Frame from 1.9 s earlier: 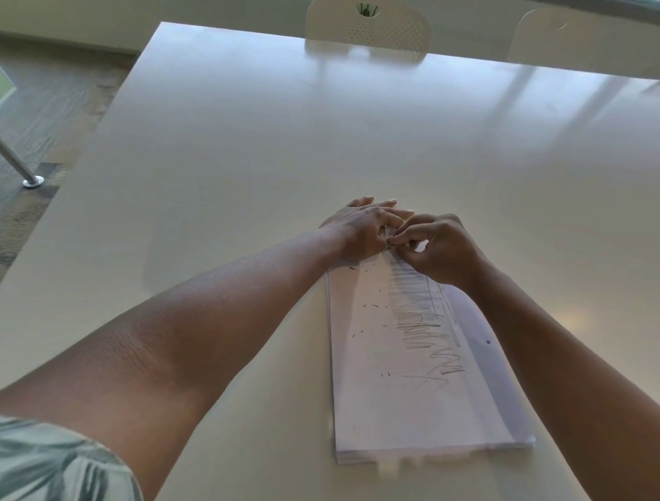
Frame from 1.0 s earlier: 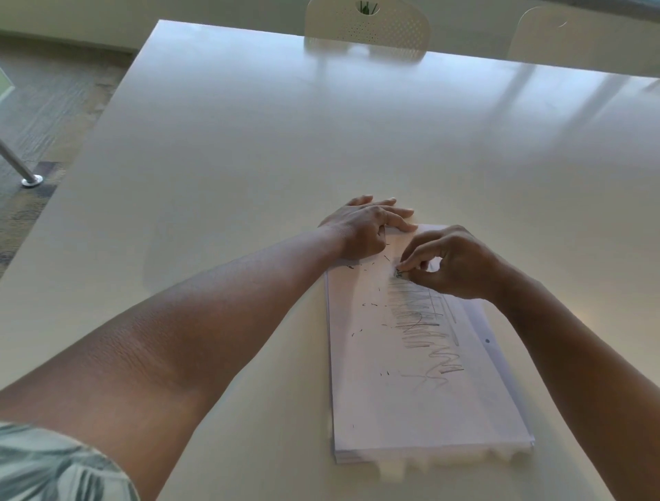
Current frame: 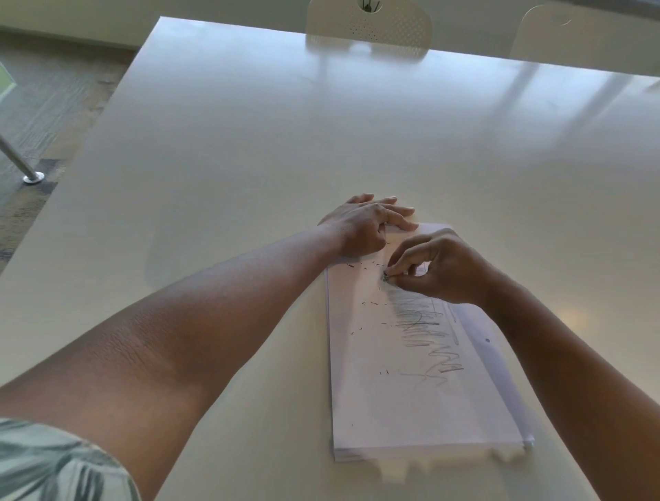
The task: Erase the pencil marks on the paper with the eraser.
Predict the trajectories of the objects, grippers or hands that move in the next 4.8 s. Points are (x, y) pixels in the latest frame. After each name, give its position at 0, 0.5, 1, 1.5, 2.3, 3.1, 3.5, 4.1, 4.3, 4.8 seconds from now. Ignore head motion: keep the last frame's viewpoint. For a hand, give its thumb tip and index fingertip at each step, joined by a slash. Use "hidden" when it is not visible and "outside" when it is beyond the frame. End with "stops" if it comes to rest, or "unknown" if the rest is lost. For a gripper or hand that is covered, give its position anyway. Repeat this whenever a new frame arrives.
small eraser: (386, 277) (376, 271) (384, 282) (389, 273) (392, 300) (386, 281) (394, 310) (392, 299) (404, 321) (395, 301)
right hand: (391, 276)/(390, 272) (383, 273)/(383, 269) (390, 284)/(390, 279) (396, 275)/(394, 273) (398, 302)/(399, 301) (391, 286)/(390, 283) (403, 313)/(399, 312) (398, 301)/(397, 300) (414, 321)/(406, 319) (404, 303)/(399, 300)

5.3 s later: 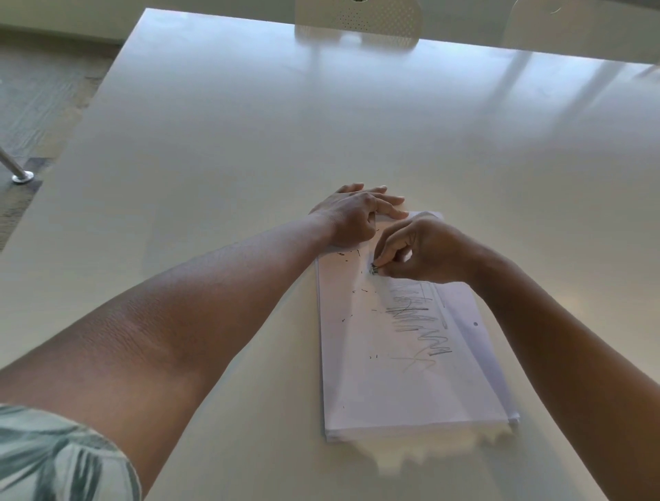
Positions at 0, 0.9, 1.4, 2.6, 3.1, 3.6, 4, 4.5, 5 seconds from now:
small eraser: (374, 269) (383, 317) (384, 270) (387, 273) (388, 275) (387, 273) (381, 296) (385, 301) (388, 326)
left hand: (367, 215)/(407, 213) (368, 212)/(406, 211) (364, 211)/(405, 211) (404, 222)/(394, 210) (405, 311)/(385, 234) (411, 336)/(375, 245) (415, 341)/(379, 243) stops
right hand: (380, 273)/(377, 271) (388, 317)/(383, 312) (389, 273)/(388, 271) (393, 265)/(387, 269) (395, 264)/(387, 272) (398, 263)/(389, 271) (387, 291)/(384, 298) (391, 302)/(389, 308) (393, 324)/(393, 323)

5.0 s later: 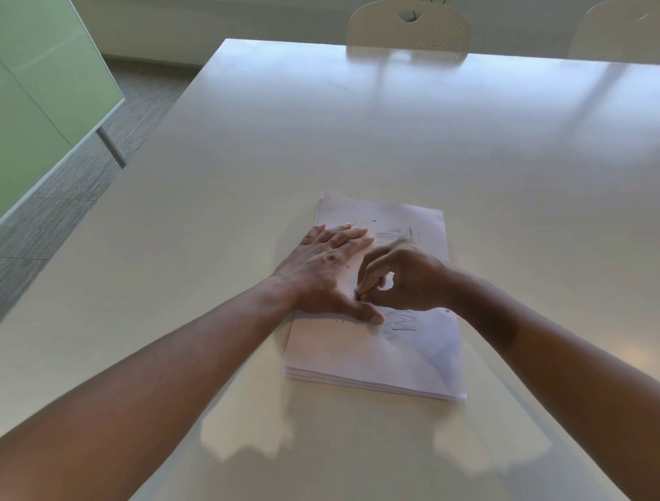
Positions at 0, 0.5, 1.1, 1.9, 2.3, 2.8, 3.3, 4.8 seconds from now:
small eraser: (358, 296) (367, 293) (362, 270) (352, 282) (354, 283) (355, 278) (367, 277) (373, 284)
right hand: (363, 296)/(363, 295) (373, 290)/(371, 289) (368, 270)/(367, 270) (354, 277)/(356, 281) (357, 274)/(358, 280) (362, 269)/(360, 277) (376, 270)/(373, 279) (380, 285)/(377, 286)

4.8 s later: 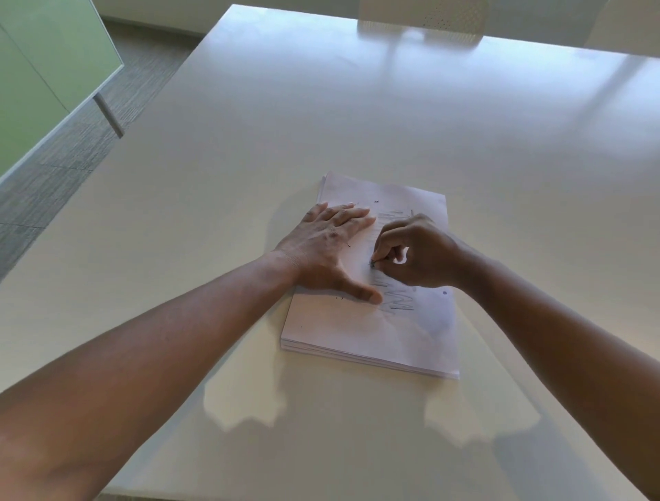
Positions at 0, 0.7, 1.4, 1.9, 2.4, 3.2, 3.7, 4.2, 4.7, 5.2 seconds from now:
small eraser: (373, 264) (378, 267) (375, 272) (386, 262) (387, 262) (389, 258) (383, 269) (389, 263) (391, 253) (374, 272)
right hand: (381, 266)/(378, 267) (387, 266)/(383, 268) (383, 274)/(382, 275) (394, 262)/(391, 263) (396, 263)/(391, 264) (397, 260)/(392, 258) (391, 271)/(388, 272) (397, 263)/(394, 266) (400, 253)/(396, 258) (380, 271)/(378, 274)

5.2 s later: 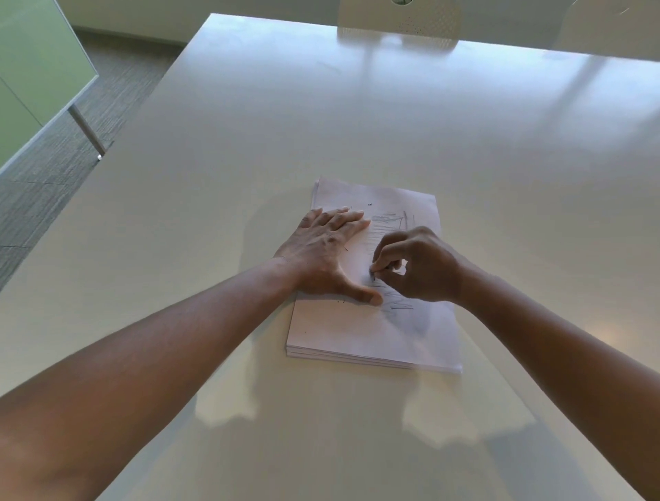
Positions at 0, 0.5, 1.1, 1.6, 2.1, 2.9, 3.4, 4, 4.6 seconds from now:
small eraser: (372, 274) (381, 273) (373, 258) (374, 261) (374, 260) (366, 273) (361, 303) stops
left hand: (380, 297)/(366, 215) (380, 297)/(367, 216) (380, 295)/(365, 214) (382, 296)/(369, 214) (394, 323)/(380, 228) (389, 339)/(377, 229) (390, 338)/(377, 230) (376, 346)/(375, 232) (378, 348)/(377, 233)
right hand: (379, 272)/(376, 276) (385, 264)/(385, 271) (377, 258)/(376, 258) (381, 259)/(377, 264) (379, 258)/(378, 261) (373, 269)/(371, 274) (361, 299)/(364, 302) stops

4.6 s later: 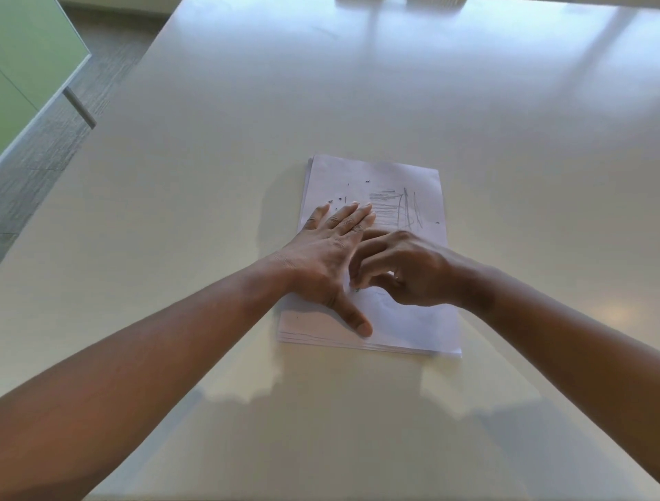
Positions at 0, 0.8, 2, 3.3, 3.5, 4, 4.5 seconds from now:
small eraser: (354, 289) (347, 289) (360, 297) (374, 294) (378, 283) (386, 271) (387, 271)
left hand: (373, 332)/(375, 212) (372, 332)/(378, 211) (371, 331)/(375, 213) (369, 330)/(375, 211) (369, 330)/(375, 212) (370, 330)/(374, 213) (405, 327)/(415, 227)
right hand: (356, 277)/(361, 287) (349, 277)/(354, 290) (366, 297)/(367, 296) (382, 294)/(382, 295) (384, 286)/(386, 286) (393, 273)/(392, 272) (395, 273)/(393, 273)

